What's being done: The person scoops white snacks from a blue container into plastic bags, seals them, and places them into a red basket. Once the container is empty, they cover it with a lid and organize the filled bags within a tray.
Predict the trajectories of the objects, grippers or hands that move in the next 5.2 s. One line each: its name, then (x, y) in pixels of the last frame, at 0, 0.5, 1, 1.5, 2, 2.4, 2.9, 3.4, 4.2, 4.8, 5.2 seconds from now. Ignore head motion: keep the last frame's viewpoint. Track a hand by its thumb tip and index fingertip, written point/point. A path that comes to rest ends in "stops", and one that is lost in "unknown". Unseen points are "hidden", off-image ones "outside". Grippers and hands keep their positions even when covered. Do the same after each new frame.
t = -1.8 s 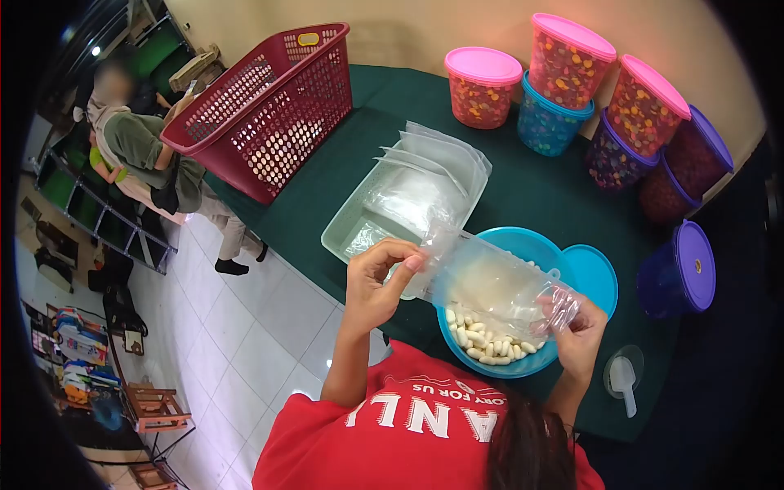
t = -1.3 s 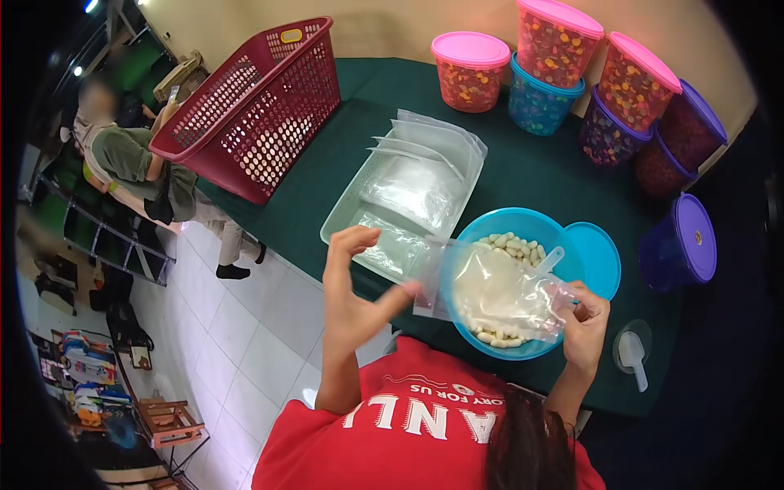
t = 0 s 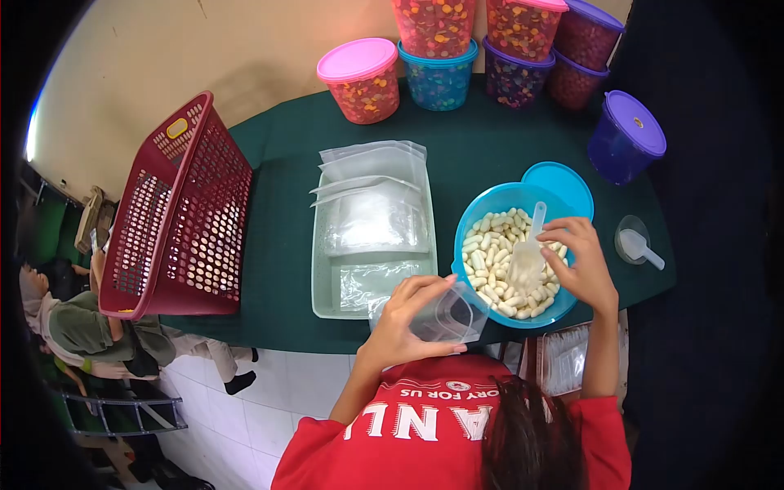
clear zip bag: (435, 315) (455, 316) (456, 312) (457, 302) (482, 265) (491, 267) (467, 313) (460, 299) (481, 282) (445, 297) (489, 283)
large translucent plastic scoop: (528, 255) (538, 229) (500, 224) (522, 258) (548, 211) (559, 223) (536, 281) (535, 253) (546, 237) (539, 248) (539, 248)
left hand: (459, 347)/(456, 282) (482, 346)/(470, 275) (482, 342)/(466, 274) (480, 337)/(454, 262) (509, 295)/(479, 225) (519, 297)/(492, 225) (485, 350)/(468, 272) (489, 328)/(464, 260) (511, 310)/(479, 243) (355, 316)/(439, 233) (495, 289)/(469, 239)
right hand: (551, 254)/(546, 242) (556, 233)/(554, 225) (518, 223)/(508, 206) (530, 248)/(532, 251) (560, 186)/(563, 194) (577, 201)/(587, 204) (541, 265)/(551, 269) (545, 226)/(543, 233) (564, 216)/(569, 220) (505, 285)/(493, 253) (493, 307)/(490, 248)

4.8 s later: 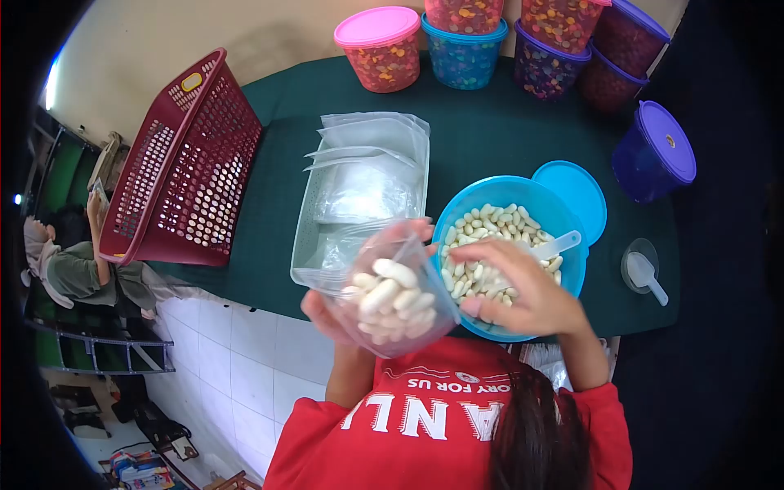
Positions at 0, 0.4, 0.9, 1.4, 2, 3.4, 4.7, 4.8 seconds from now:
clear zip bag: (390, 294) (446, 289) (460, 320) (449, 373) (295, 440) (116, 332) hidden hidden
left hand: (292, 295)/(397, 222) (446, 298)/(436, 233) (429, 301)/(438, 279) (404, 364)/(411, 349) (283, 430)/(280, 424) (121, 350)/(114, 350) (219, 320)/(214, 316) (268, 315)/(279, 300)
right hand: (472, 293)/(465, 254) (444, 317)/(457, 248) (488, 275)/(472, 266) (472, 331)/(465, 327) (289, 434)/(282, 420) (128, 330)/(120, 327) (258, 372)/(260, 372) (283, 385)/(284, 384)

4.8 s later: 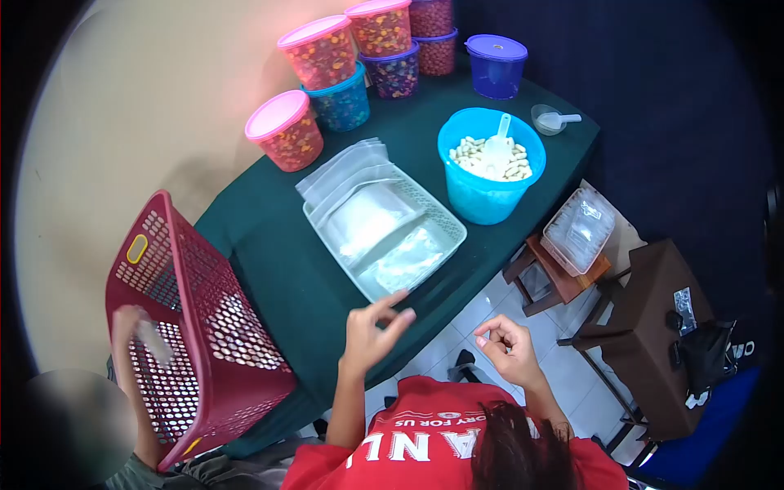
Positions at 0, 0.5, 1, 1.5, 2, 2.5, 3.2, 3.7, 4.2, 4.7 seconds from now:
clear zip bag: (410, 257) (410, 257) (405, 234) (433, 188) (462, 174) (509, 173) (536, 180) (513, 185) (486, 171) (484, 171)
stack of empty clear plastic bags: (364, 211) (346, 193) (367, 212) stops
left hand: (405, 316)/(402, 293) (380, 223)/(368, 203) (405, 240)/(398, 241) (413, 200)/(428, 175) (442, 168)/(427, 172) (516, 159)/(488, 153) (537, 170)/(504, 160) (528, 173)/(488, 169) (515, 207)/(475, 162) (492, 212)/(448, 161)
right hand: (478, 340)/(478, 337) (527, 279)/(525, 274) (543, 217)/(536, 207) (468, 140)/(455, 125) (492, 160)/(484, 154) (508, 158)/(499, 146) (526, 172)/(523, 158) (518, 176)/(515, 171) (517, 160)/(515, 155) (518, 157)/(513, 148)

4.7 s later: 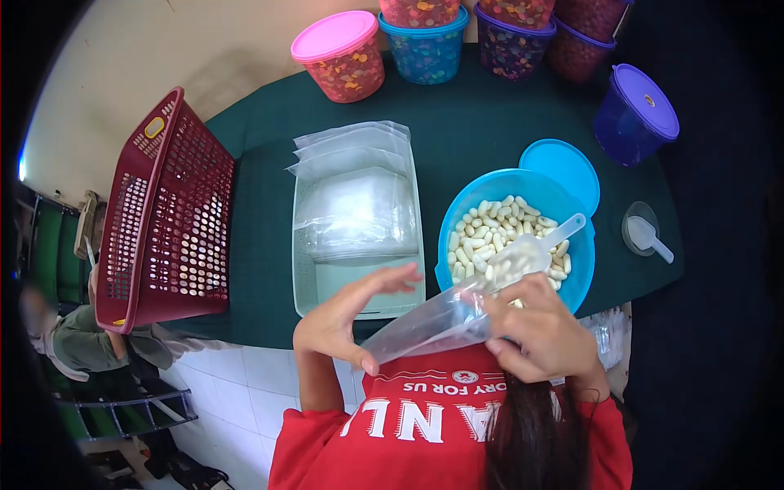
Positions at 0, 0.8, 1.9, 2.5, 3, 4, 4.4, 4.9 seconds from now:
clear zip bag: (435, 322) (423, 319) (426, 306) (468, 284) (436, 298) (436, 297) (435, 299) (451, 285)
large translucent plastic scoop: (527, 256) (522, 260) (507, 263) (532, 253) (532, 225) (500, 250) (502, 266) (524, 252)
left hand: (378, 385)/(413, 264) (430, 363)/(446, 277) (446, 352)/(435, 262) (486, 321)/(466, 246) (446, 347)/(438, 251) (438, 358)/(442, 253) (443, 355)/(440, 255) (469, 329)/(447, 244)
right hand: (496, 341)/(502, 328) (539, 271)/(518, 240) (527, 278)/(502, 243) (560, 275)/(536, 236) (553, 226)/(533, 210) (517, 258)/(489, 234) (521, 285)/(491, 248) (552, 274)/(527, 223)

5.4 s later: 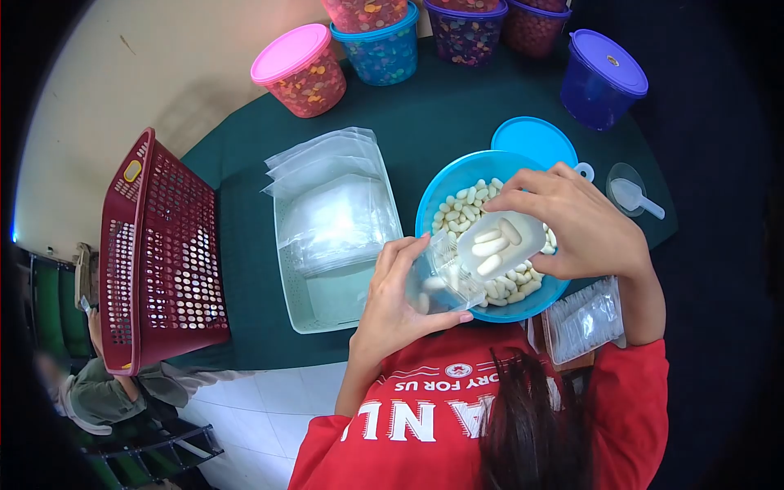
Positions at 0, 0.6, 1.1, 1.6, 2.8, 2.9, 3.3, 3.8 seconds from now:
clear zip bag: (439, 279) (437, 283) (439, 288) (394, 322) (386, 418) (378, 432) (327, 484) (281, 489)
large translucent plastic scoop: (506, 239) (511, 241) (522, 252) (516, 238) (503, 243) stops
left hand: (465, 319)/(430, 239) (470, 321)/(434, 239) (474, 324)/(436, 246) (303, 333)/(374, 266) (361, 459)/(358, 450) (346, 472)/(346, 465) outside outside
right hand: (537, 251)/(501, 210) (544, 254)/(509, 214) (555, 272)/(522, 228) (538, 263)/(514, 221) (371, 449)/(368, 447) (355, 465)/(352, 462) outside outside

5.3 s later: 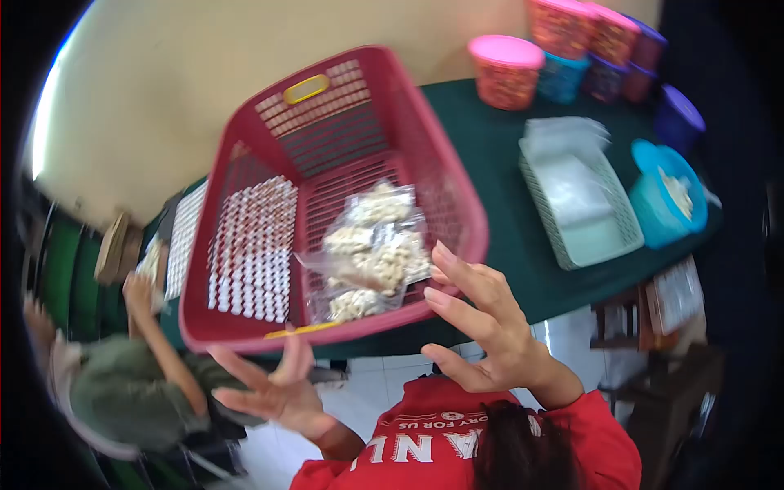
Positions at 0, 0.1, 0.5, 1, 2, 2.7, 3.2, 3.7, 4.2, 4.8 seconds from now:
large translucent plastic scoop: (680, 194) (680, 194) (680, 194) (680, 194) (680, 194) (685, 182) (701, 197) (704, 196) (705, 211) (706, 187)
stack of empty clear plastic bags: (570, 178) (570, 178) (570, 178) (570, 178) (570, 178) (570, 178) (569, 169) (571, 142) (584, 149) (590, 172)
left hand: (339, 424)/(202, 385) (289, 445)/(316, 429) (530, 393)/(519, 386) (671, 307)/(659, 318) (648, 215)/(636, 208) (632, 242)/(621, 246) (572, 166)/(562, 177) (583, 128)/(567, 134) (598, 161)/(584, 160) (619, 198)/(588, 204)
right hand: (433, 346)/(425, 293) (476, 328)/(484, 286) (606, 350)/(610, 334) (688, 349)/(691, 341) (708, 256)/(708, 251) (699, 177)/(699, 176) (713, 196)/(718, 192) (717, 203)/(722, 199) (719, 223)/(722, 222) (715, 193)/(718, 186)

